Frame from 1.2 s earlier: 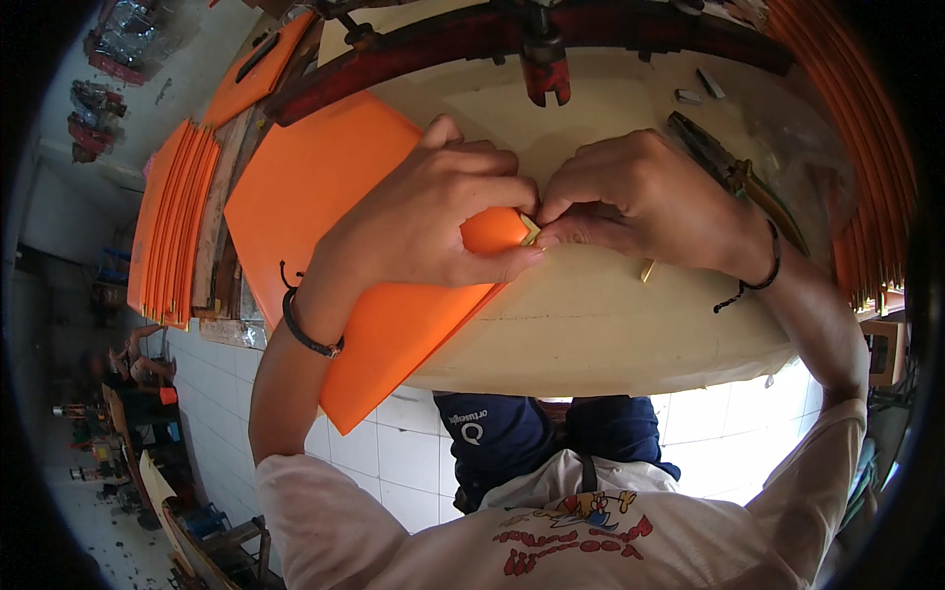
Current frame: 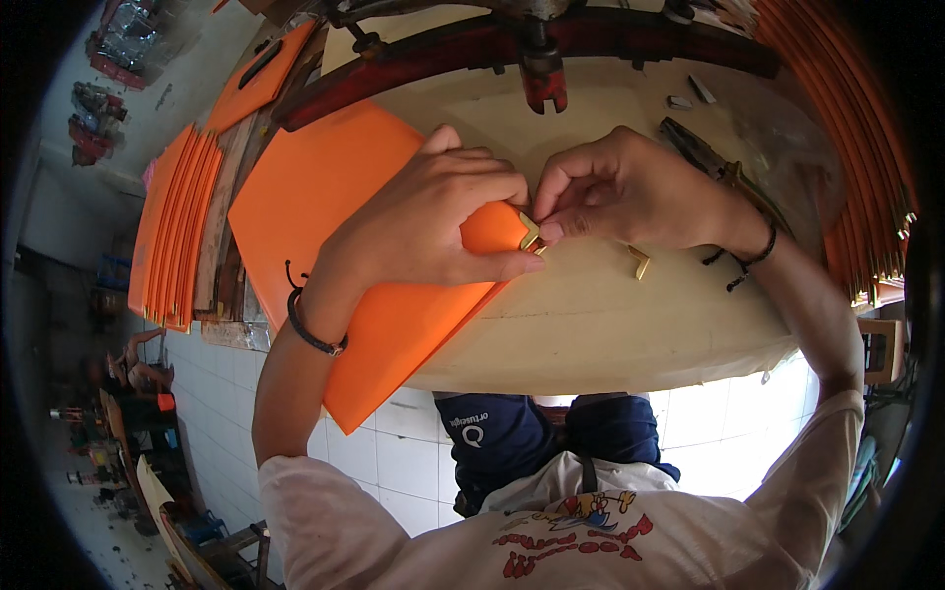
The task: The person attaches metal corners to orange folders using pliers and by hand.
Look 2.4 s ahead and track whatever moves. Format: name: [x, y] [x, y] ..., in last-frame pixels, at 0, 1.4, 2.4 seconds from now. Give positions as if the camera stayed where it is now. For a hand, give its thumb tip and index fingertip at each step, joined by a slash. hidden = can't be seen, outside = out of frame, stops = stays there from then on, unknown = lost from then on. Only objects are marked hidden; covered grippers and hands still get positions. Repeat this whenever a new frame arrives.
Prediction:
orange folder: [359, 246] [345, 258] [371, 303]
gold metal corner: [532, 236] [542, 236] [584, 259]
left hand: [524, 267]/[502, 215] [532, 255]/[526, 229] [586, 276]/[563, 245]
right hand: [550, 241]/[543, 228] [632, 133]/[655, 157] [576, 392]/[569, 373]

